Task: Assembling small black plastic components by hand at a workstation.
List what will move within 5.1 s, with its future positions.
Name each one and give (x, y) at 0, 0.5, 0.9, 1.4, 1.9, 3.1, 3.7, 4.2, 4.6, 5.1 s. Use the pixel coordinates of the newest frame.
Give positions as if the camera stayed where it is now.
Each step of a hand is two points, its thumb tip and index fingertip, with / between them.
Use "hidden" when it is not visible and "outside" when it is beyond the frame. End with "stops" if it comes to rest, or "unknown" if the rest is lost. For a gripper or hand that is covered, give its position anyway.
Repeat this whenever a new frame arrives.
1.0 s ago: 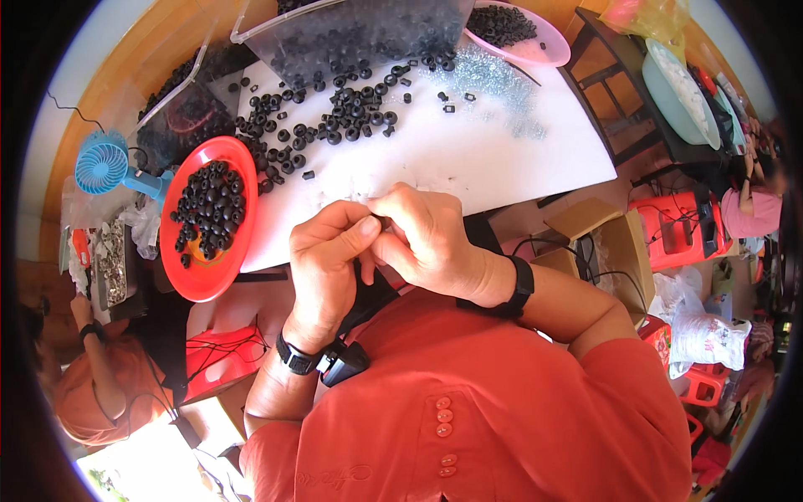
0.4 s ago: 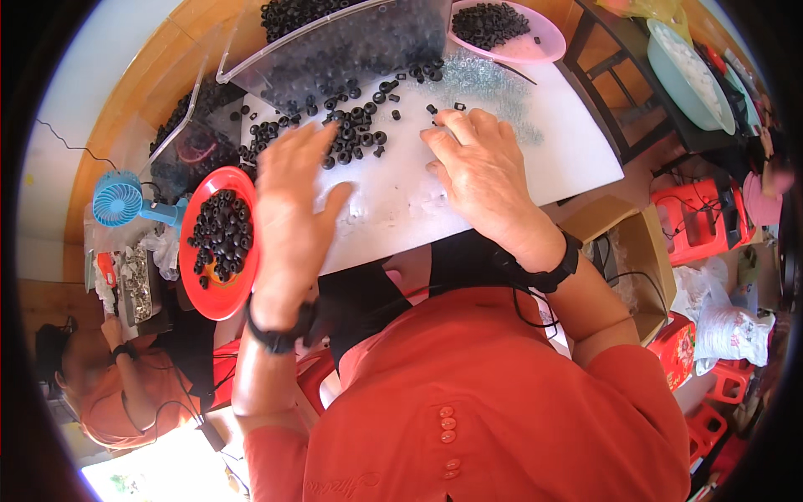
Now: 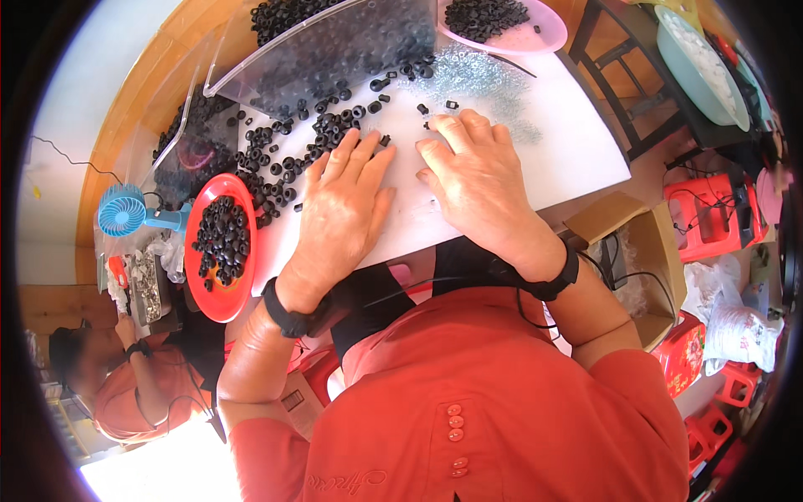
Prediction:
black round cord-lock shell: hidden hidden hidden (355, 171) (355, 171) (353, 177) (350, 203) (347, 229) (347, 228) (323, 235)
small black plastic plunger: (385, 139) (362, 194) (362, 194) (362, 194) (362, 194) (362, 194) (362, 194) (362, 194) (362, 194) hidden
tiny metal spring: hidden hidden hidden hidden hidden hidden (388, 197) (347, 221) (343, 230) hidden
left hand: (383, 193)/(387, 149) (385, 193)/(375, 148) (386, 201)/(386, 157) (368, 240)/(376, 215) (315, 260)/(312, 245) (351, 181)/(346, 177) (338, 195)/(337, 182) (339, 227)/(352, 212) (334, 229)/(352, 214) (310, 235)/(326, 216)
right hand: (426, 174)/(433, 159) (429, 178)/(436, 161) (433, 179)/(440, 165) (419, 183)/(423, 175) (398, 184)/(388, 183) (405, 190)/(399, 187) (394, 193)/(395, 192) (352, 223)/(361, 215) (355, 230)/(352, 232) (388, 180)/(377, 179)

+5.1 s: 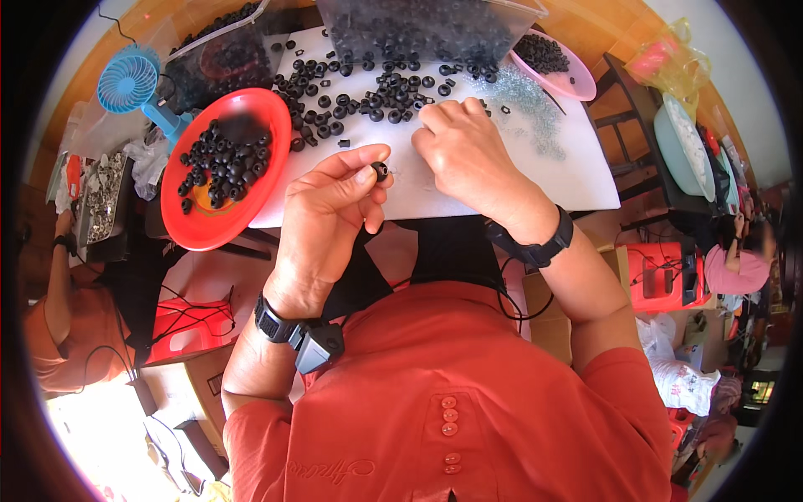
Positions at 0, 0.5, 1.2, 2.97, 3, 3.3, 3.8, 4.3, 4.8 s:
black round cord-lock shell: (379, 171) (375, 171) (379, 175) (398, 181) (398, 182) (399, 181) (411, 181) (407, 188) (426, 209)
small black plastic plunger: hidden hidden (429, 140) (402, 172) (402, 172) (404, 174) (410, 170) hidden hidden
left hand: (364, 166)/(382, 156) (361, 170)/(382, 158) (367, 175)/(384, 165) (391, 179)/(393, 173) (392, 181)/(394, 174) (393, 182)/(393, 174) (406, 182)/(411, 187) (400, 185)/(402, 193) (414, 198)/(417, 218)
right hand: (435, 149)/(427, 145) (435, 141)/(424, 138) (439, 141)/(435, 137) (418, 172)/(416, 171) (419, 172)/(416, 171) (416, 185)/(415, 180) (408, 188)/(426, 173) (385, 198)/(417, 185) (399, 212)/(427, 206)

